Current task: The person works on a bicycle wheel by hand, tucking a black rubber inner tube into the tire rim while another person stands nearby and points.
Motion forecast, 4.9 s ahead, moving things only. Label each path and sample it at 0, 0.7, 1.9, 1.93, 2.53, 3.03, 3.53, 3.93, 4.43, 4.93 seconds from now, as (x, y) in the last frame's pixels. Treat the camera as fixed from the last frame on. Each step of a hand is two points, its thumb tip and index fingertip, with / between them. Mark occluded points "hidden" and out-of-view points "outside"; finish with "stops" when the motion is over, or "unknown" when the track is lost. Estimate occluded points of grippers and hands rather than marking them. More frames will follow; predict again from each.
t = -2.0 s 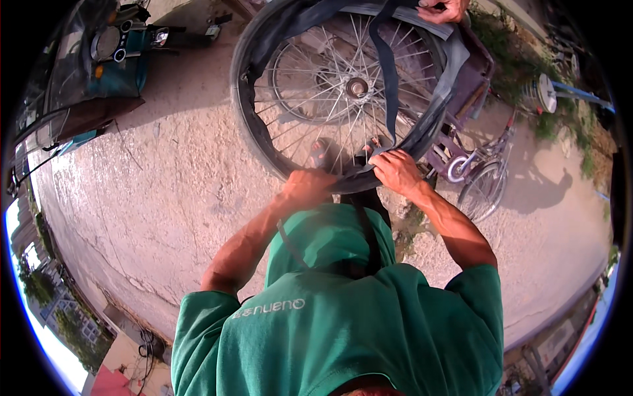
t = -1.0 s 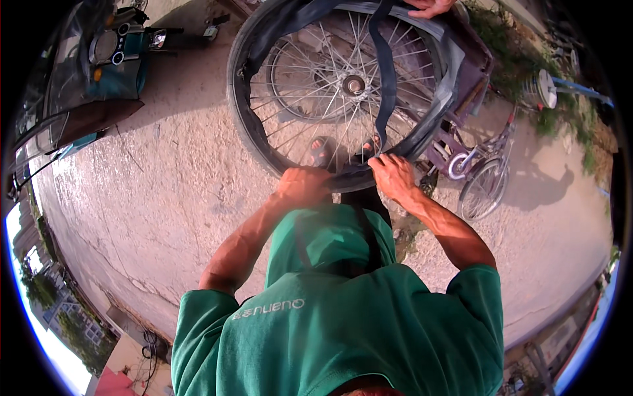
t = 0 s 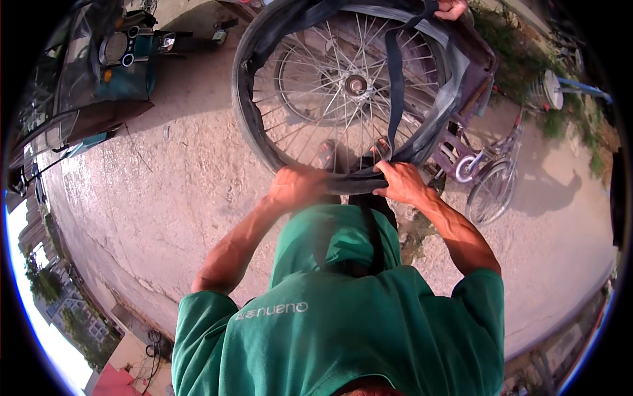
black rubber inner tube: (445, 97) (441, 110) stops
left hand: (317, 190)/(321, 175) (334, 179)/(335, 173) (340, 175)/(337, 171) (340, 175)/(337, 171) (346, 189)/(342, 185) (345, 204)/(339, 192) (339, 203)/(334, 192) stops
right hand: (377, 194)/(376, 166) (365, 198)/(372, 176) (368, 185)/(370, 182) (368, 186)/(370, 183) (367, 193)/(369, 184) (372, 191)/(365, 172) (375, 189)/(357, 157) (385, 188)/(373, 167) (380, 189)/(378, 172) (387, 186)/(386, 172)

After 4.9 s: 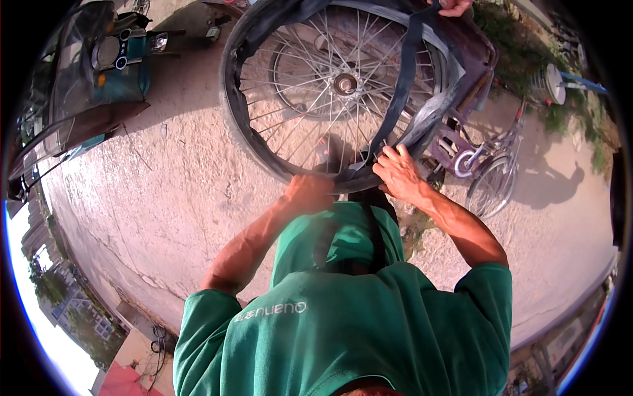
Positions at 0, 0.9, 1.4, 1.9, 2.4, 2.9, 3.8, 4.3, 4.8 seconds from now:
black rubber inner tube: (436, 105) (441, 118) (443, 118) (446, 120) (446, 120) (445, 116) (444, 120) (444, 118) (445, 115)
left hand: (331, 200)/(325, 192) (331, 175)/(322, 166) (334, 186)/(332, 182) (336, 195)/(328, 189) (334, 196)/(333, 181) (327, 195)/(332, 179) (330, 184)/(331, 172) (350, 177)/(349, 173) (349, 188)/(349, 181)
right hand: (382, 185)/(380, 171) (360, 194)/(356, 185) (357, 193)/(353, 186) (372, 190)/(368, 172) (375, 183)/(373, 166) (372, 186)/(368, 171) (367, 190)/(353, 182) (365, 190)/(355, 184) (374, 186)/(372, 183)

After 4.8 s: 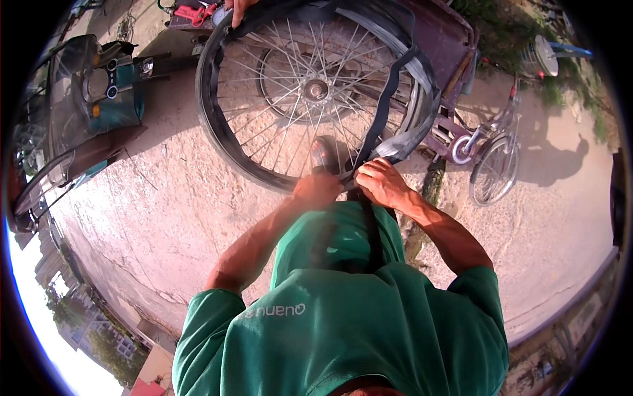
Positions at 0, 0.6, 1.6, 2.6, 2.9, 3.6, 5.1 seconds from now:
black rubber inner tube: (428, 105) (427, 97) (417, 78) (418, 81) (420, 85) (417, 95) (337, 9)
left hand: (340, 191)/(340, 183) (339, 194)/(338, 180) (329, 196)/(325, 189) (328, 195)/(324, 188) (328, 193)/(324, 186) (329, 190)/(317, 188) (271, 171)/(271, 168)
right hand: (364, 186)/(362, 183) (377, 172)/(372, 167) (373, 167)/(371, 161) (368, 170)/(368, 164) (366, 175)/(371, 169) (362, 186)/(365, 184) (376, 161)/(378, 147)

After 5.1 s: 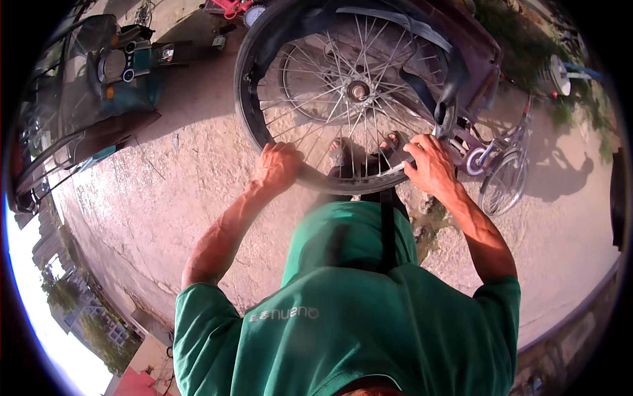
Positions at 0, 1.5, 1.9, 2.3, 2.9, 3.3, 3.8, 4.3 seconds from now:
black rubber inner tube: (381, 15) (274, 57) (259, 66) (256, 69) (252, 67) (258, 73) (253, 78) (254, 88)
left hand: (300, 167)/(300, 164) (346, 196)/(343, 193) (358, 180)/(358, 176) (356, 182)/(353, 181) (348, 197)/(343, 192) (370, 187)/(374, 178) (348, 179)/(349, 175) (346, 187)/(342, 184)
right hand: (405, 166)/(409, 153) (384, 188)/(387, 185) (382, 188)/(383, 177) (387, 193)/(388, 180) (384, 190)/(386, 187) (376, 188)/(377, 178) (387, 191)/(387, 177) (386, 189)/(385, 179)

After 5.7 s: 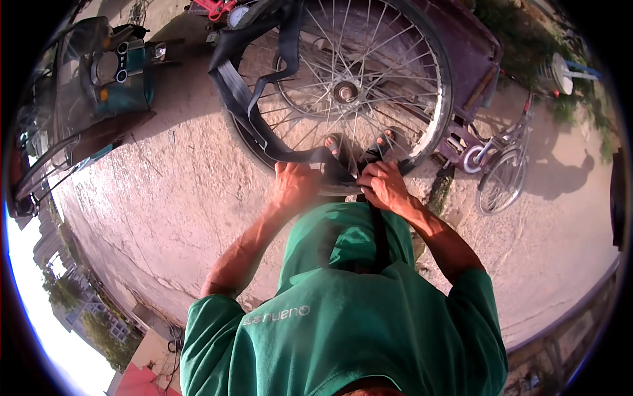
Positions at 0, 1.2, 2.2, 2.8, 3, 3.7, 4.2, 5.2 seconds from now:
black rubber inner tube: (235, 94) (237, 102) (236, 95) (228, 111) (230, 109) (226, 114) stops
left hand: (316, 186)/(319, 172) (302, 186)/(304, 183) (300, 187)/(302, 179) (271, 150)/(260, 141) (271, 121)/(261, 117) (219, 99)/(229, 117) (202, 109)/(214, 116) (332, 193)/(332, 185)
right hand: (365, 191)/(361, 185) (333, 191)/(339, 182) (337, 195)/(333, 182) (362, 188)/(361, 179) (365, 187)/(364, 178) (364, 185)/(360, 173) (371, 181)/(368, 168) (368, 179)/(365, 170)

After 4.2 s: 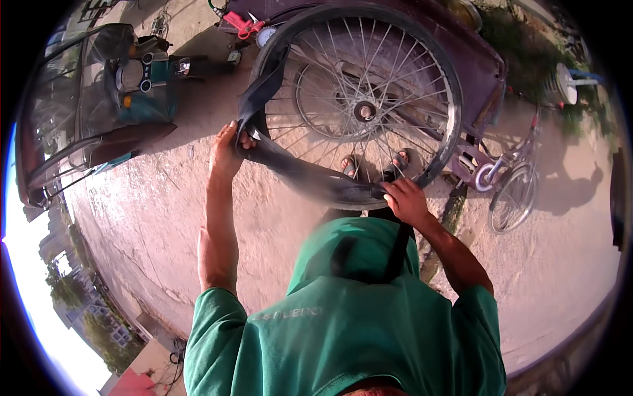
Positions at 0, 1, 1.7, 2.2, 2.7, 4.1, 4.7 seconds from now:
left hand: (230, 121)/(241, 128) (350, 206)/(350, 198) (346, 206)/(346, 200) (340, 200)/(344, 195) (338, 187)/(335, 186) (346, 196)/(346, 193) (343, 199)/(339, 196)
right hand: (387, 197)/(384, 184) (384, 194)/(381, 185) (383, 194)/(378, 186) (370, 207)/(370, 196) (368, 197)/(367, 193) (381, 213)/(380, 204) (383, 214)/(383, 202)

